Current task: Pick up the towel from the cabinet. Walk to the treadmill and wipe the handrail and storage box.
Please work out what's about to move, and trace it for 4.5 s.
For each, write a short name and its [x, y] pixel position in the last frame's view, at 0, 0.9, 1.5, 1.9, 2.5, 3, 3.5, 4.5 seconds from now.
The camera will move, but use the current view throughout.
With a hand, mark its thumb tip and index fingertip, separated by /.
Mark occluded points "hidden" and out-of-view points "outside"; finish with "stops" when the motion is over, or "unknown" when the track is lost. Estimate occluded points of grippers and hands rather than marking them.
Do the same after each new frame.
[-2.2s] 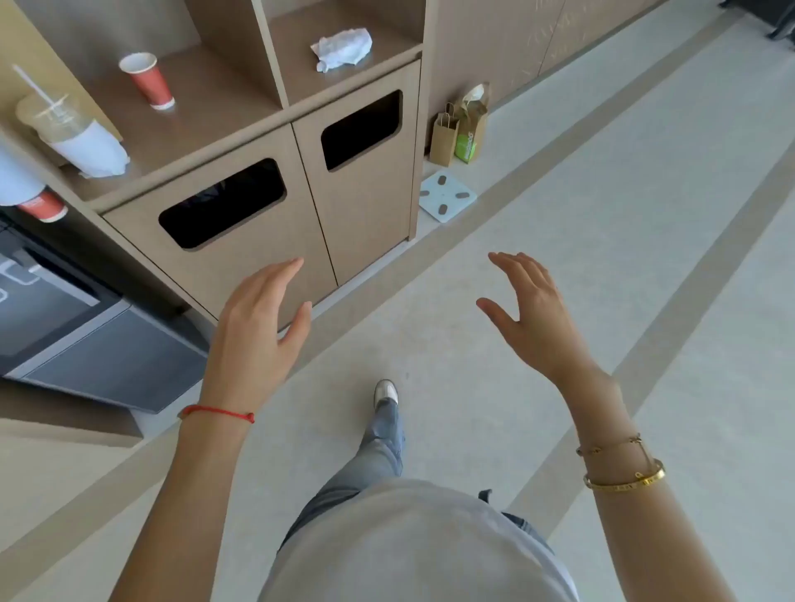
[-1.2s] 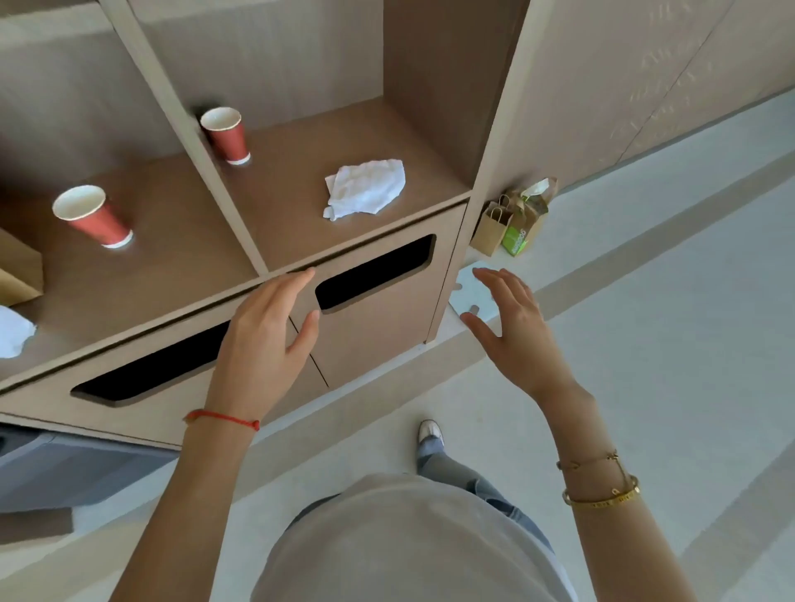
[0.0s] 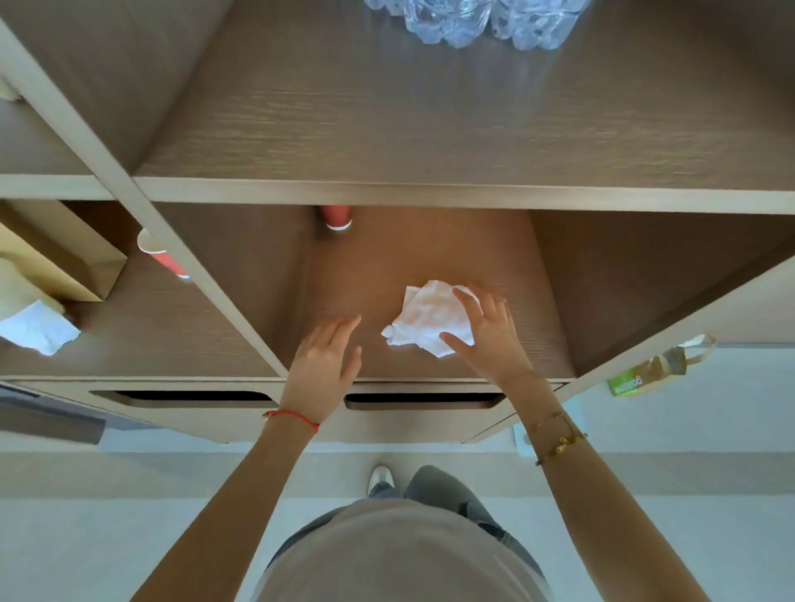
white towel: [430, 318] [442, 317] [527, 406] outside outside hidden hidden hidden
left hand: [353, 350]/[354, 320] [372, 350]/[371, 328] [406, 395]/[415, 371] [445, 510]/[464, 484] outside unknown
right hand: [443, 334]/[458, 291] [451, 330]/[462, 303] [529, 433]/[559, 414] outside outside unknown

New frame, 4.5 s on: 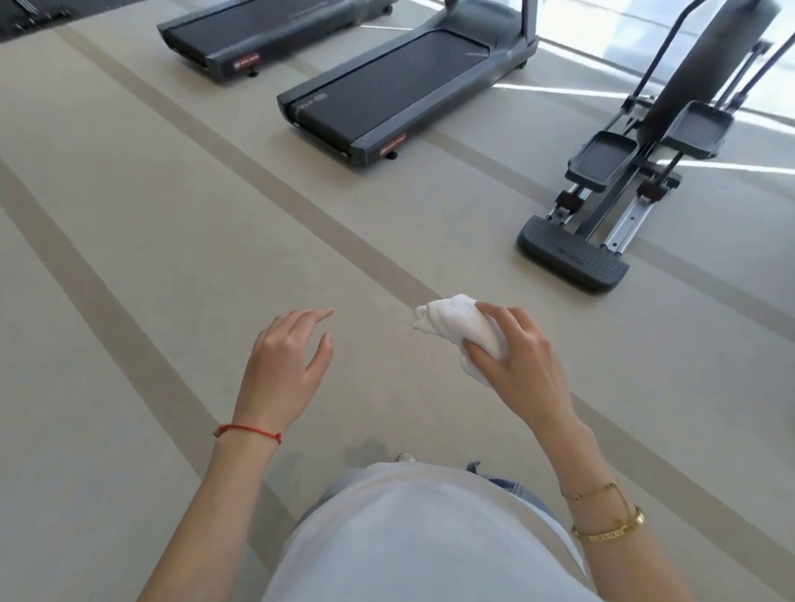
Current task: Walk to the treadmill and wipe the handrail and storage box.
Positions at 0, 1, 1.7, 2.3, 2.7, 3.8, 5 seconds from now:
white towel: [462, 326] [452, 71] outside outside outside outside outside
left hand: [324, 337]/[326, 316] [380, 67]/[385, 62] outside outside outside outside outside
right hand: [468, 342]/[477, 310] [455, 78]/[463, 63] outside outside outside outside outside

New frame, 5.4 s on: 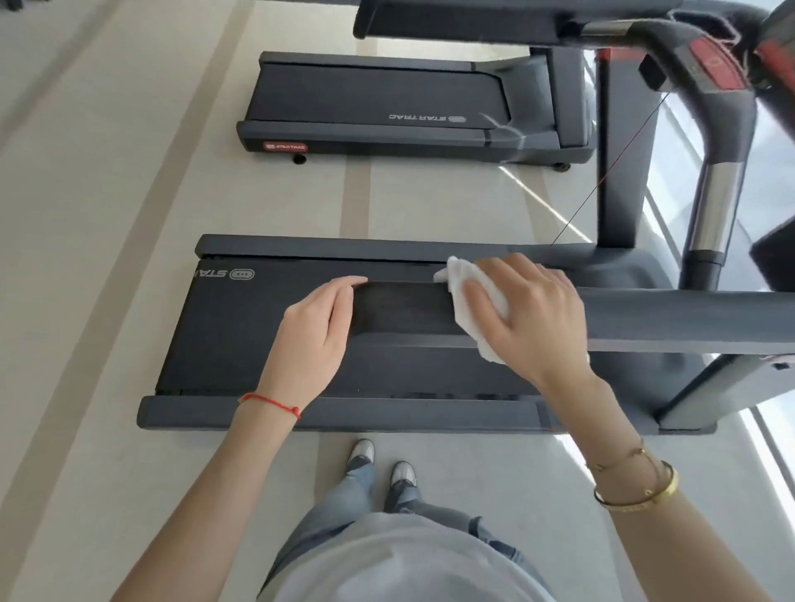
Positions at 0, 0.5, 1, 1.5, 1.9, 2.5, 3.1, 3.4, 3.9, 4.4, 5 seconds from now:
white towel: [472, 302] [440, 294] [439, 293] [468, 297] [516, 293] [625, 307] [669, 305] [620, 312] [585, 303] [434, 294] [389, 296]
left hand: [340, 288]/[362, 281] [341, 288]/[361, 281] [345, 288]/[363, 279] [397, 294]/[407, 279] [404, 292]/[413, 280] [535, 293]/[534, 291] [565, 285]/[562, 290] [563, 288]/[559, 290] [484, 285]/[485, 287] [374, 287]/[381, 278] [353, 294]/[363, 285]
right hand: [484, 275]/[484, 292] [449, 268]/[456, 290] [440, 269]/[451, 285] [481, 274]/[480, 290] [531, 268]/[524, 296] [643, 288]/[631, 293] [690, 284]/[682, 297] [638, 303]/[621, 290] [601, 278]/[603, 297] [452, 274]/[456, 287] [399, 282]/[402, 282]

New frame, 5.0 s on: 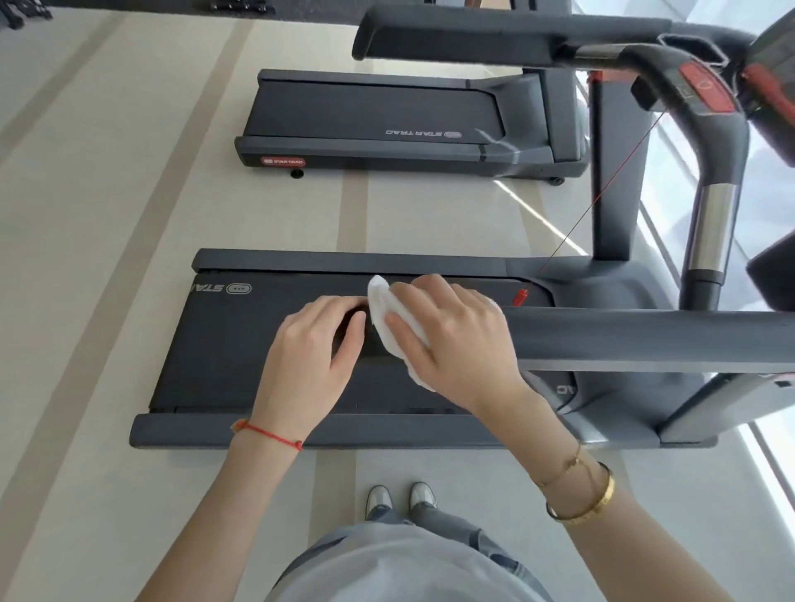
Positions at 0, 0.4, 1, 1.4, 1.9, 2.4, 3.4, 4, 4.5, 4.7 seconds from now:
white towel: [391, 318] [424, 318] [532, 325] [678, 329] outside outside outside outside [702, 329] [649, 328]
left hand: [355, 317]/[365, 307] [357, 318]/[363, 303] [461, 317]/[464, 307] [600, 317]/[596, 314] [750, 319]/[734, 316] [771, 319]/[759, 321] [775, 318]/[761, 319] [757, 325]/[739, 314] [658, 315]/[643, 311] [601, 313]/[590, 309]
right hand: [401, 304]/[403, 304] [431, 291]/[442, 305] [547, 308]/[545, 314] [699, 311]/[683, 314] outside outside outside outside [724, 318]/[697, 304] [670, 315]/[643, 304]

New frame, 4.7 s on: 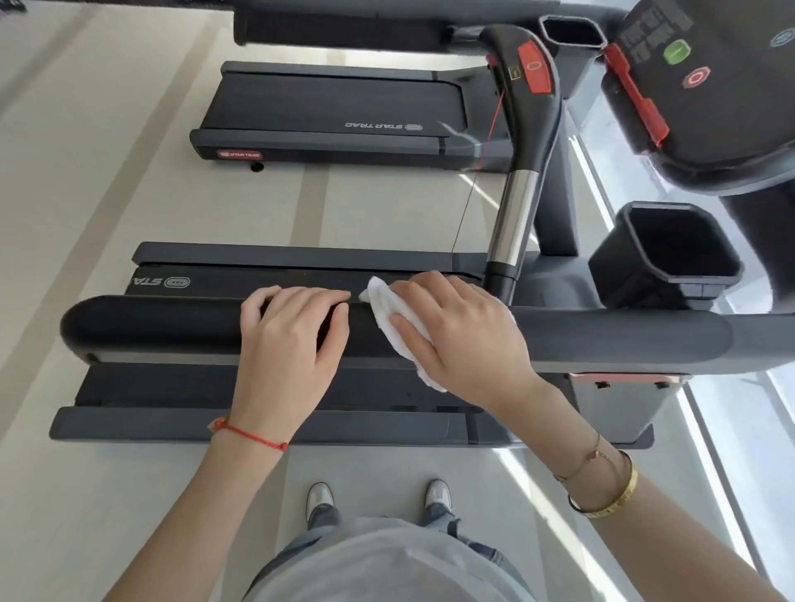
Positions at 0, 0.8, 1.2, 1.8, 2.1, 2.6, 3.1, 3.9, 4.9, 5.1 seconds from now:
white towel: [396, 321] [160, 311] [176, 318] [192, 316] [136, 316] [143, 315] [187, 314] [410, 320] [643, 328] [626, 327]
left hand: [336, 305]/[342, 301] [95, 294]/[130, 291] [87, 301]/[117, 286] [89, 301]/[116, 287] [89, 304]/[114, 286] [90, 304]/[116, 289] [110, 302]/[140, 294] [340, 305]/[346, 305] [557, 310]/[552, 314] [559, 309]/[554, 314]
right hand: [403, 307]/[405, 295] [155, 291]/[189, 291] [179, 317]/[194, 292] [187, 284]/[215, 298] [129, 309]/[154, 290] [142, 303]/[172, 295] [193, 311]/[210, 291] [426, 300]/[433, 313] [660, 326]/[650, 309] [648, 305]/[640, 317]

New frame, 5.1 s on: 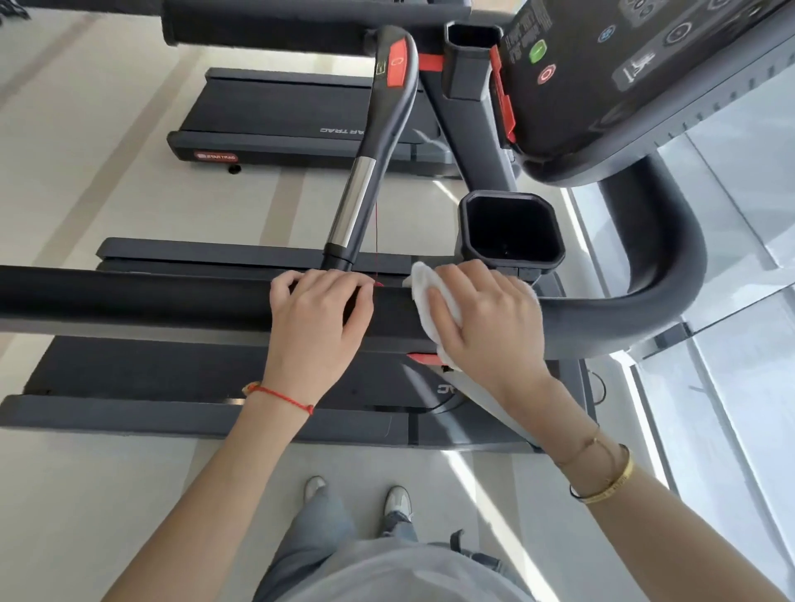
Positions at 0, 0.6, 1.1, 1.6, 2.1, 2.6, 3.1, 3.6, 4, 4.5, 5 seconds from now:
white towel: [431, 303] [458, 302] [546, 190] [504, 213] [501, 213] [536, 239] [538, 244] [470, 203] [462, 205] [537, 236] [561, 228]
left hand: [361, 283]/[370, 289] [365, 282]/[368, 279] [456, 221]/[448, 209] [473, 216]/[461, 207] [470, 217]/[458, 206] [473, 216]/[466, 190] [472, 218]/[467, 191] [472, 218]/[462, 217] [471, 216]/[463, 217] [473, 216]/[465, 206] [473, 217]/[464, 208]
right hand: [443, 279]/[451, 294] [463, 293]/[462, 275] [554, 168]/[549, 154] [498, 198]/[489, 186] [507, 203]/[499, 179] [528, 213]/[537, 193] [533, 223]/[542, 209] [469, 202]/[454, 179] [469, 203]/[458, 180] [533, 225]/[541, 234] [566, 221]/[556, 216]

